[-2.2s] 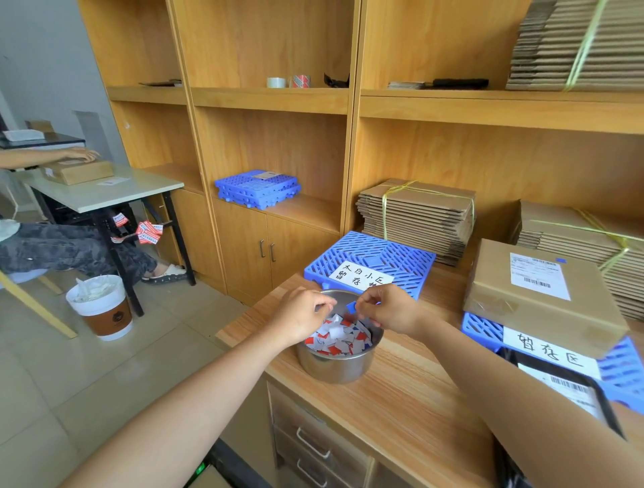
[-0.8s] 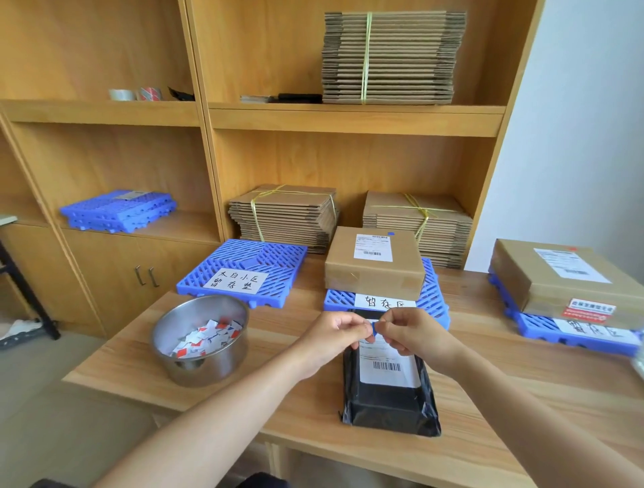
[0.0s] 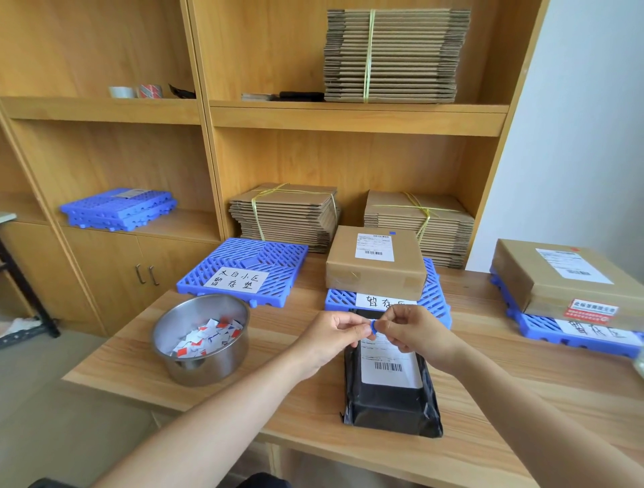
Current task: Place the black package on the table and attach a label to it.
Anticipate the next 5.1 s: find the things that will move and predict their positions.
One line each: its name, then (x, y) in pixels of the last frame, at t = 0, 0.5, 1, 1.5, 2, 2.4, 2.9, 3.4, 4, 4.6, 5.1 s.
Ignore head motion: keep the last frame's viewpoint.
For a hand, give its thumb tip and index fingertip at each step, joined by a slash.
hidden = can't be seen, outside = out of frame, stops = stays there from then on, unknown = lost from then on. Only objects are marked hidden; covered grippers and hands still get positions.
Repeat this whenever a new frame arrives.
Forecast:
small blue sticker: (373, 326) (371, 328) (372, 326) (372, 325) (374, 328) (374, 329) (379, 326) (378, 330) (377, 330) (380, 327) (388, 323)
left hand: (369, 326)/(372, 326) (365, 331)/(370, 333) (370, 330)/(369, 333) (365, 325)/(371, 331) (371, 329)/(372, 330) (373, 334)/(373, 334) (378, 333)/(378, 336) (379, 337)/(376, 335) (375, 339)/(369, 338) (378, 331)/(381, 332) (386, 325)/(389, 325)
right hand: (373, 325)/(383, 332) (372, 327)/(376, 337) (375, 326)/(373, 336) (377, 323)/(376, 333) (376, 326)/(381, 339) (376, 326)/(381, 339) (381, 324)/(385, 335) (382, 329)/(384, 338) (378, 329)/(379, 339) (383, 324)/(388, 333) (391, 323)/(387, 327)

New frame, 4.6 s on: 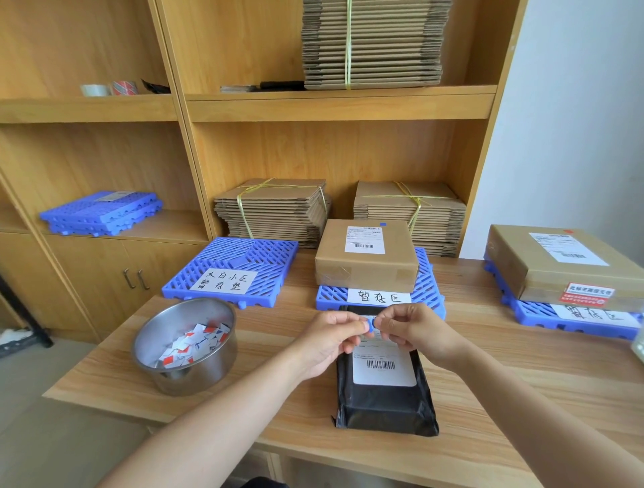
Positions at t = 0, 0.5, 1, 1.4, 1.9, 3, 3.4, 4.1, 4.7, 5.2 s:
small blue sticker: (370, 325) (378, 320) (465, 315) outside outside (439, 335) (404, 335) (389, 319) hidden hidden
white sticker backing paper: hidden hidden (463, 316) outside hidden hidden hidden hidden hidden hidden
left hand: (368, 329)/(371, 329) (377, 322)/(380, 322) (461, 315)/(464, 319) outside/(638, 348) outside (436, 314)/(432, 336) (403, 334)/(400, 343) (382, 315)/(385, 328) (372, 330)/(332, 297) (370, 332)/(337, 304)
right hand: (373, 322)/(378, 331) (381, 320)/(378, 324) (475, 317)/(477, 324) outside outside (451, 341)/(452, 347) (411, 341)/(411, 341) (395, 319)/(402, 331) (375, 309)/(389, 306) (373, 311)/(389, 308)

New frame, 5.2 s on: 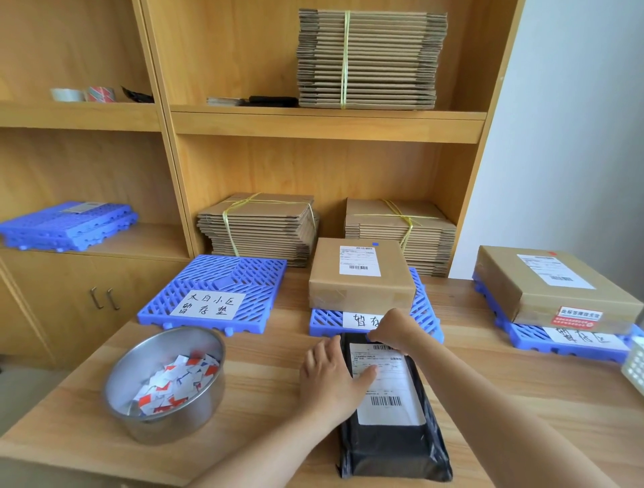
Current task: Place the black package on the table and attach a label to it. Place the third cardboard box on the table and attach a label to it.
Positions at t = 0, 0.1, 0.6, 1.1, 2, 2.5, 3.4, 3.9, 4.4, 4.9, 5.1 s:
black plastic package with shipping label: (389, 405) (389, 404) (393, 405) (391, 405) (406, 409) (482, 352) (433, 280) (439, 279) (449, 298) stops
small blue sticker: hidden hidden hidden (370, 338) (394, 348) (473, 304) (429, 251) (434, 252) (446, 274) hidden hidden
left hand: (372, 363)/(335, 332) (372, 363)/(334, 331) (377, 363)/(334, 328) (367, 363)/(332, 334) (401, 470)/(392, 394) (476, 403)/(465, 346) (398, 301)/(395, 276) (383, 308)/(381, 288) (269, 372)/(255, 385) outside outside
right hand: (372, 337)/(389, 335) (370, 337)/(391, 335) (364, 331)/(400, 340) (384, 337)/(398, 348) (423, 474)/(408, 406) (496, 405)/(482, 355) (449, 313)/(437, 284) (443, 309)/(440, 285) (309, 359)/(326, 369) outside outside

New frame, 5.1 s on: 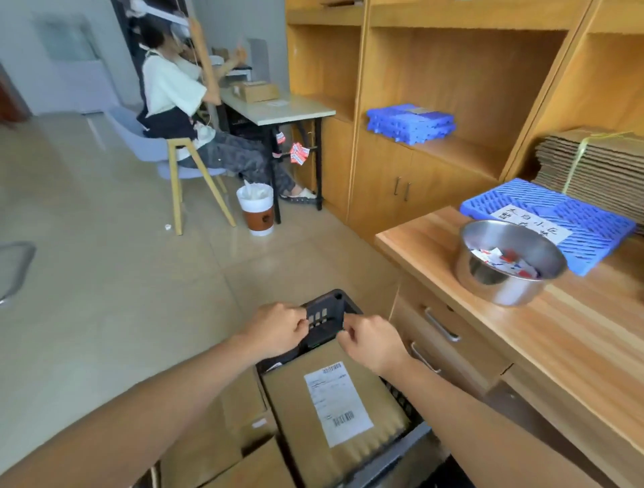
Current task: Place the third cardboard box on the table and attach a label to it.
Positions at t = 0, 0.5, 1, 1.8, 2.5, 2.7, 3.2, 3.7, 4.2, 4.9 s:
flat cardboard box with shipping label: (247, 408) (247, 408) (247, 401) (242, 396) (269, 350) (315, 305) (580, 189) outside outside outside
left hand: (306, 319)/(298, 327) (246, 433)/(274, 377) (224, 402)/(264, 382) (216, 367)/(249, 366) (243, 328)/(293, 290) (291, 290)/(338, 239) (568, 205)/(606, 85) outside outside outside
right hand: (345, 332)/(357, 340) (290, 375)/(298, 383) (293, 372)/(297, 379) (308, 352)/(312, 361) (353, 343)/(339, 291) (364, 351)/(365, 263) (595, 276)/outside outside outside outside

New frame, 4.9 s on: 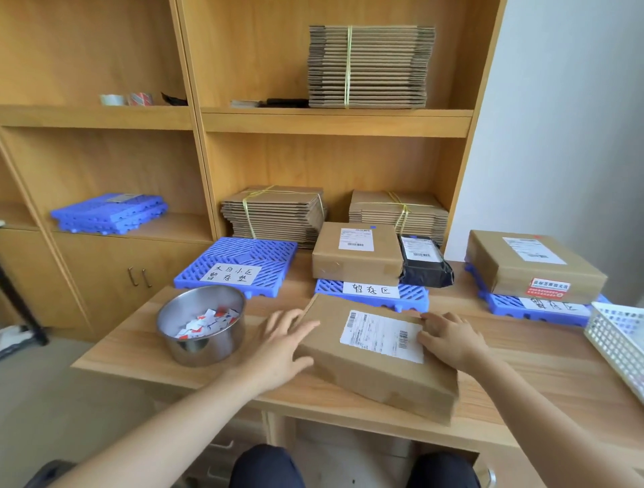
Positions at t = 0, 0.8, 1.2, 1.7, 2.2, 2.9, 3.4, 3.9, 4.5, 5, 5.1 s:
flat cardboard box with shipping label: (380, 353) (385, 370) (380, 358) stops
small red sticker: hidden hidden hidden hidden hidden hidden hidden (246, 295) (351, 311) (382, 312) (380, 315)
left hand: (313, 360)/(316, 320) (365, 381)/(360, 340) (356, 357)/(355, 327) (294, 317)/(295, 296) (168, 294)/(178, 285) (167, 309)/(175, 279) (168, 304)/(176, 281) (226, 290)/(234, 288) (349, 311)/(353, 312) (375, 316)/(382, 315) (375, 318)/(380, 315)
right hand: (421, 334)/(420, 316) (401, 373)/(406, 349) (390, 358)/(398, 338) (331, 314)/(337, 296) (219, 307)/(216, 309) (212, 321)/(207, 319) (214, 302)/(216, 310) (253, 293)/(254, 298) (357, 312)/(354, 317) (385, 311)/(386, 319) (383, 312)/(385, 321)

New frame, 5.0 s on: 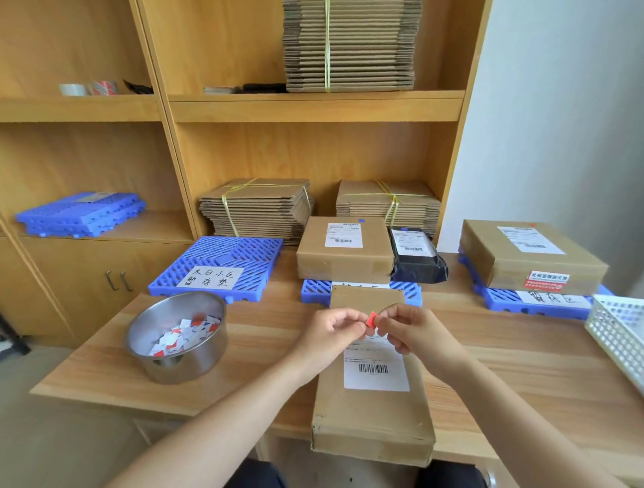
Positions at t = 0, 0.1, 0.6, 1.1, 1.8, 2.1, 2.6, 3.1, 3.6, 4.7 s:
small red sticker: (371, 320) (370, 323) (363, 322) (364, 324) (358, 324) (357, 318) (361, 313) (365, 316) (366, 316) (366, 321)
left hand: (363, 325)/(372, 323) (364, 327)/(369, 323) (360, 327)/(364, 328) (359, 328)/(361, 328) (357, 327)/(359, 329) (356, 322)/(359, 324) stops
right hand: (374, 319)/(376, 328) (372, 320)/(375, 329) (365, 326)/(365, 334) (366, 322)/(371, 334) (361, 324)/(362, 333) (358, 318)/(363, 331) (365, 311)/(366, 323) (373, 319)/(367, 319) (369, 317)/(367, 322) (370, 318)/(369, 328)

